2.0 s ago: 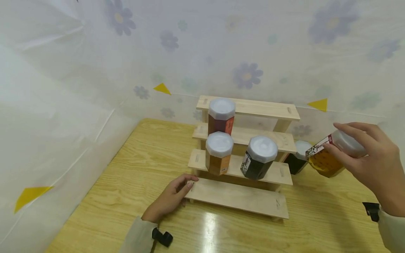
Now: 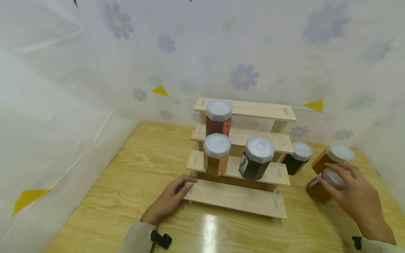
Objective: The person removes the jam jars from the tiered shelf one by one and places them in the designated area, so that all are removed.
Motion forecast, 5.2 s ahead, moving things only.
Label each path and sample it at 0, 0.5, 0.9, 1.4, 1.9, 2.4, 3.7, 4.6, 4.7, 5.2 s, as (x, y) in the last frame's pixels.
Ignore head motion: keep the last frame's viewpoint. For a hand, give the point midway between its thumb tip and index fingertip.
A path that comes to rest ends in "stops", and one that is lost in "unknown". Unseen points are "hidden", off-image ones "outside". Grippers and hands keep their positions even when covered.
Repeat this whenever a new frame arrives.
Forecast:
amber jam jar with white label: (325, 184) (326, 186) (327, 187) (328, 187) (327, 187) (317, 190) stops
right hand: (323, 173) (324, 173) (324, 173) (325, 175) (326, 174) (327, 166) (300, 145) (283, 137) (280, 137) (268, 134)

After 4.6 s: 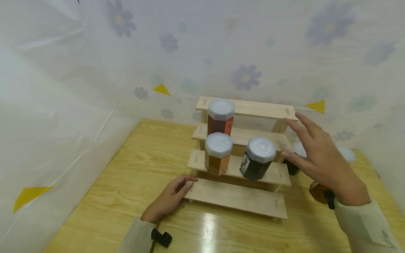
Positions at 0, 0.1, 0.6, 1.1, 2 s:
right hand: (285, 137) (282, 137) (270, 133) (258, 131) (238, 128)

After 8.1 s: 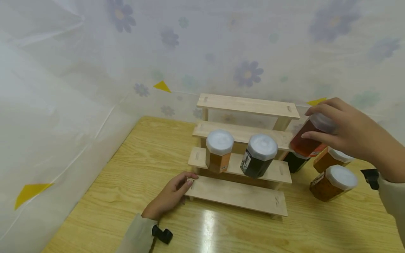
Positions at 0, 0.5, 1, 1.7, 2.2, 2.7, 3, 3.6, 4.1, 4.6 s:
red jam jar with red label: (311, 136) (326, 148) (330, 159) (315, 168) (308, 175) (304, 178) (301, 179) (300, 180) (300, 179) (301, 182)
right hand: (308, 127) (323, 139) (322, 150) (309, 162) (303, 169) (299, 173) (296, 174) (295, 176) (297, 173) (305, 162)

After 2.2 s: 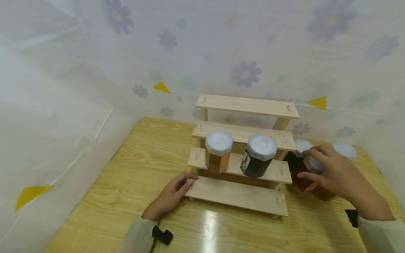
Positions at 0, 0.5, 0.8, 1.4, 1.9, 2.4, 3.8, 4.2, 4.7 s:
red jam jar with red label: (306, 174) (302, 177) (300, 179) (298, 180) (299, 179) (300, 182) stops
right hand: (302, 168) (299, 172) (296, 174) (295, 175) (297, 172) (305, 161) (296, 141) (284, 140) (268, 140)

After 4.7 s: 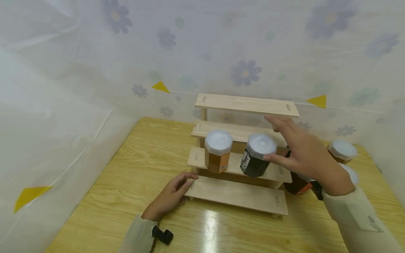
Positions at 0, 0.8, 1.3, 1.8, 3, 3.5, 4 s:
dark jam jar with black-and-white label: (258, 155) (258, 155) (255, 157) (255, 159) (270, 158) (284, 166) (301, 171)
right hand: (267, 139) (248, 143) (245, 146) (246, 149) (261, 152) (276, 159) (295, 160)

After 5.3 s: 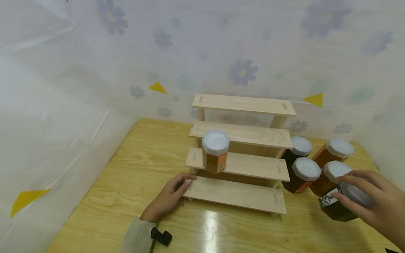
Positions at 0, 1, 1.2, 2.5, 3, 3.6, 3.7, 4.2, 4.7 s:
dark jam jar with black-and-white label: (344, 202) (348, 217) (348, 217) (348, 213) (339, 212) stops
right hand: (339, 189) (344, 205) (344, 205) (346, 199) (345, 185) (312, 163) (307, 161) (282, 152) (257, 145)

